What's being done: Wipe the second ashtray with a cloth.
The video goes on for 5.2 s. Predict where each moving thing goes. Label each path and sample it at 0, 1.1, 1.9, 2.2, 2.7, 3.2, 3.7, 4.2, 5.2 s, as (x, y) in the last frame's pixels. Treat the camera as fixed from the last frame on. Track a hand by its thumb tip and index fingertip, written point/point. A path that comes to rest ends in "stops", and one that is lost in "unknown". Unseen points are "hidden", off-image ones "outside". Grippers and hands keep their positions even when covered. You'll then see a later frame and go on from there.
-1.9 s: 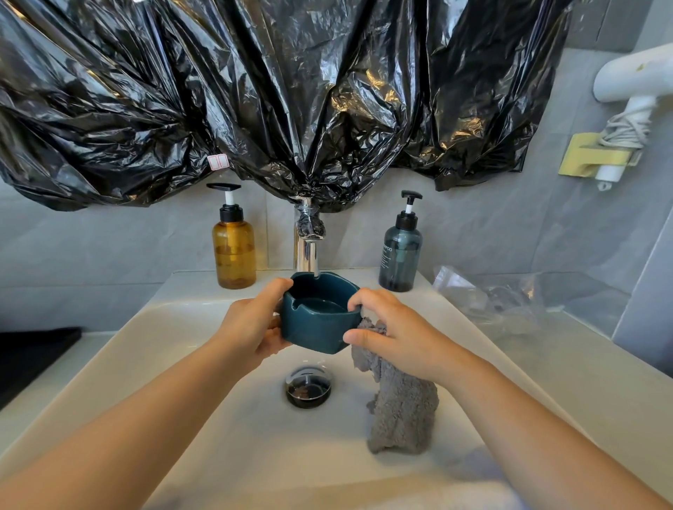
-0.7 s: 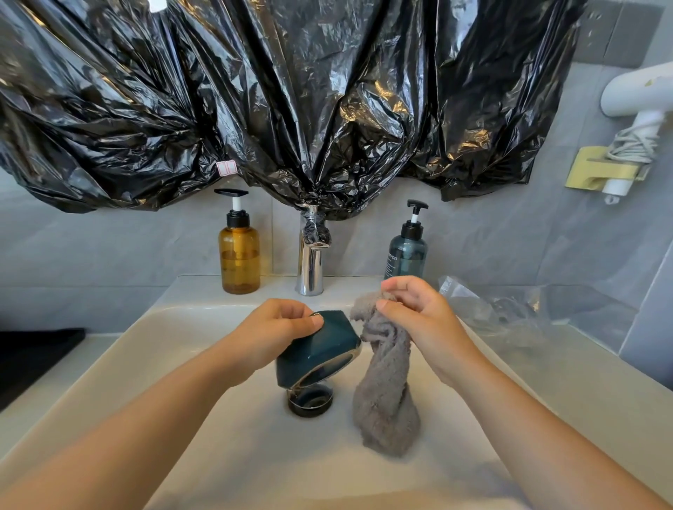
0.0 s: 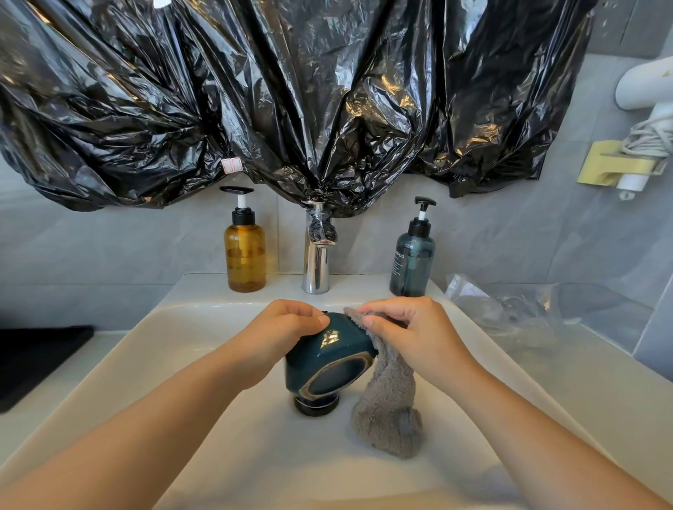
teal ceramic ashtray: (329, 355) (327, 325) (324, 337) (320, 336) (326, 332) (338, 318) (321, 342) (324, 336) (315, 359)
gray cloth: (387, 391) (385, 383) (383, 386) (380, 387) (383, 383) (386, 376) (377, 382) (378, 383) (375, 394)
left hand: (329, 319)/(335, 330) (313, 292)/(320, 311) (329, 313)/(337, 323) (324, 310)/(333, 320) (324, 314)/(336, 323) (329, 308)/(337, 318) (330, 310)/(338, 320) (332, 302)/(341, 316) (329, 326)/(331, 337)
right hand: (364, 315)/(352, 301) (376, 296)/(358, 279) (356, 311)/(338, 289) (354, 307)/(339, 287) (366, 299)/(349, 286) (381, 285)/(360, 271) (367, 304)/(344, 289) (366, 310)/(340, 287) (359, 325)/(333, 308)

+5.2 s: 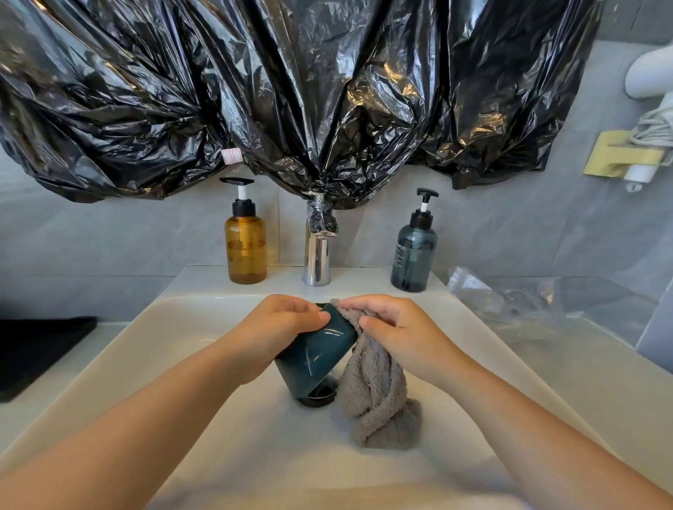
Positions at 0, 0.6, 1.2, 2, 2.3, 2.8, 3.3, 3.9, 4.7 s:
teal ceramic ashtray: (317, 350) (327, 328) (329, 346) (340, 338) (336, 333) (348, 327) (342, 354) (344, 338) (334, 350)
gray cloth: (376, 385) (379, 377) (381, 380) (389, 374) (388, 376) (391, 368) (388, 381) stops
left hand: (331, 318)/(333, 328) (327, 309)/(338, 312) (335, 313)/(346, 321) (342, 323)/(355, 328) (337, 316)/(348, 326) (339, 313)/(351, 323) (353, 317)/(361, 332) (345, 328)/(361, 322) (353, 324)/(358, 329)
right hand: (361, 316)/(335, 299) (366, 291)/(339, 271) (368, 302)/(341, 289) (367, 290)/(357, 283) (369, 295)/(360, 290) (386, 285)/(365, 286) (364, 294)/(339, 290) (367, 283)/(363, 291) (359, 301)/(354, 301)

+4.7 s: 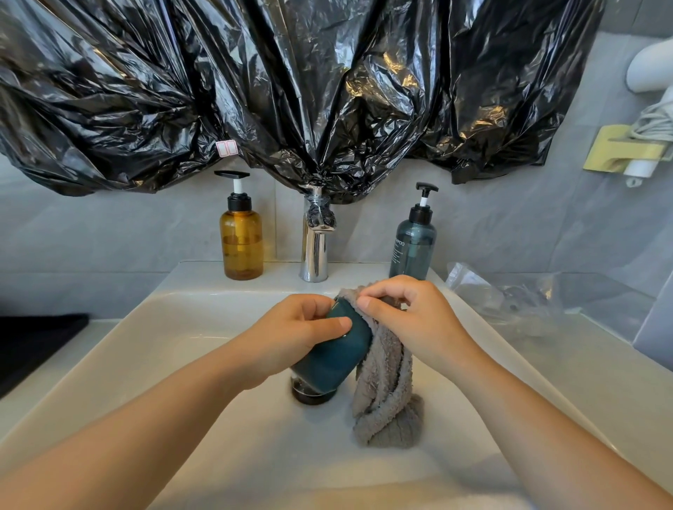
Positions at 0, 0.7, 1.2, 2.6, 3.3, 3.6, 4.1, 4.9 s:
teal ceramic ashtray: (332, 347) (334, 354) (341, 341) (342, 336) (346, 331) (330, 349) (332, 341) (343, 338)
left hand: (353, 320)/(357, 326) (356, 318)/(362, 325) (349, 320)/(360, 321) (344, 326)/(356, 325) (350, 326)/(363, 315) (348, 320)/(353, 326) (342, 321)/(352, 325) (339, 332)/(354, 331)
right hand: (358, 297)/(353, 297) (357, 295)/(350, 303) (363, 283)/(355, 285) (377, 290)/(367, 301) (379, 285)/(360, 286) (361, 299)/(348, 299) (357, 301)/(350, 296) (376, 287)/(366, 291)

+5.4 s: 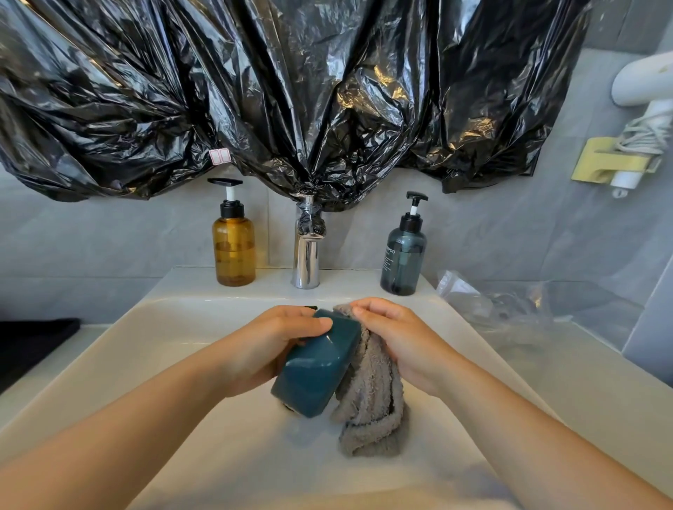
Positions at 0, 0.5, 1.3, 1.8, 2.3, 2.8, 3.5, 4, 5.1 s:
teal ceramic ashtray: (317, 362) (324, 334) (314, 350) (299, 331) (292, 333) (299, 330) (307, 324) (301, 330) (290, 299)
gray cloth: (371, 389) (372, 380) (370, 386) (366, 398) (366, 401) (370, 368) (363, 386) (337, 370) (335, 401)
left hand: (338, 329)/(343, 332) (326, 330)/(342, 324) (328, 336)/(339, 334) (303, 277)/(302, 306) (305, 284)/(301, 307) (299, 269)/(305, 296) (302, 261)/(307, 292) (299, 264)/(310, 298) (256, 255)/(276, 267)
right hand: (350, 309)/(338, 313) (358, 293)/(354, 291) (343, 295)/(341, 300) (358, 337)/(367, 301) (376, 379)/(385, 387) (359, 282)/(348, 279) (355, 304)/(346, 306) (325, 289)/(319, 284) (320, 319)/(319, 321)

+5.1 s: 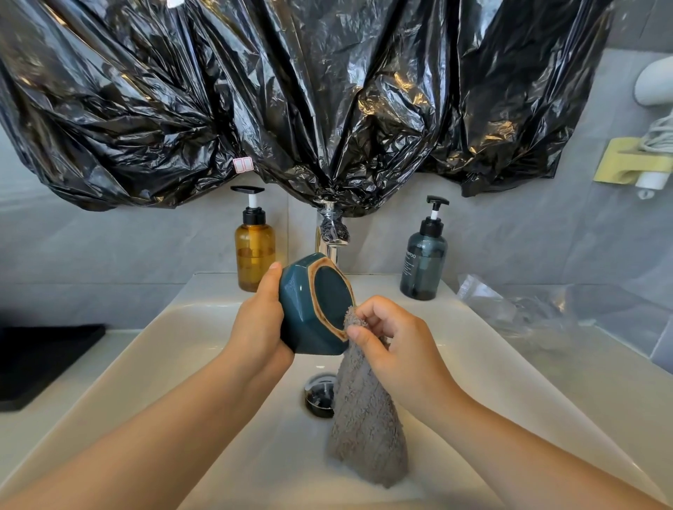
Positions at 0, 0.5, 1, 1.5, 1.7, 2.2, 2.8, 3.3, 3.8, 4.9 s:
teal ceramic ashtray: (317, 305) (330, 322) (336, 332) (331, 312) (320, 309) (323, 308) (328, 321) (326, 311) (331, 323) (314, 315)
gray cloth: (367, 408) (390, 361) (395, 378) (382, 371) (375, 394) (367, 384) (374, 370) (360, 408) (372, 382) (341, 351)
left hand: (283, 262)/(302, 273) (309, 263)/(318, 284) (318, 265)/(330, 287) (301, 257)/(307, 272) (291, 257)/(300, 271) (292, 253)/(300, 269) (312, 261)/(329, 281) (301, 255)/(316, 274) (314, 262)/(329, 284) (303, 265)/(318, 286)
right hand: (347, 325)/(347, 328) (386, 282)/(382, 279) (383, 294)/(372, 291) (387, 289)/(381, 287) (355, 319)/(349, 321) (388, 285)/(379, 289) (351, 290)/(342, 287) (344, 323)/(335, 324) (349, 298)/(341, 297) (345, 313)/(341, 262)

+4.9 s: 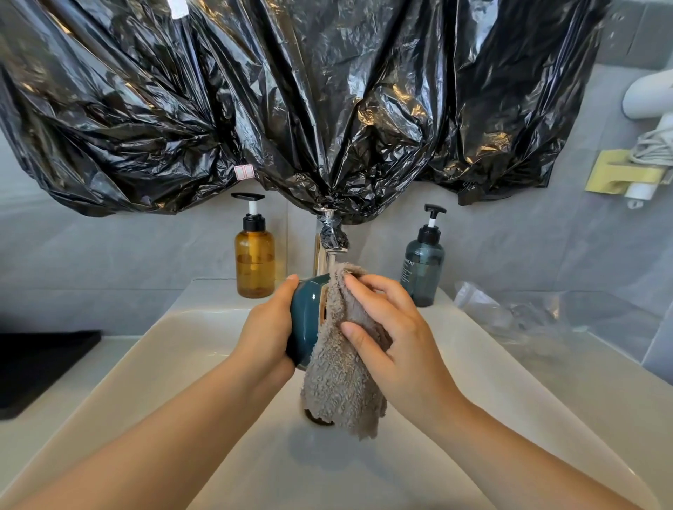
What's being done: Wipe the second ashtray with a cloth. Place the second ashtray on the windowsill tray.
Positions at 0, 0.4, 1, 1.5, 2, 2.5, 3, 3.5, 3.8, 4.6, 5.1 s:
teal ceramic ashtray: (313, 322) (308, 325) (332, 342) (326, 330) (361, 346) outside outside outside hidden outside outside
gray cloth: (343, 358) (340, 360) (371, 355) (439, 390) outside hidden hidden outside hidden hidden hidden
left hand: (303, 272)/(318, 293) (299, 272)/(323, 289) (316, 281)/(336, 305) (302, 275)/(312, 293) (349, 260)/(349, 296) outside outside outside unknown
right hand: (345, 320)/(341, 270) (326, 328)/(318, 277) (360, 290)/(351, 268) (392, 319)/(390, 317) (470, 312)/(480, 325) outside outside outside outside outside outside

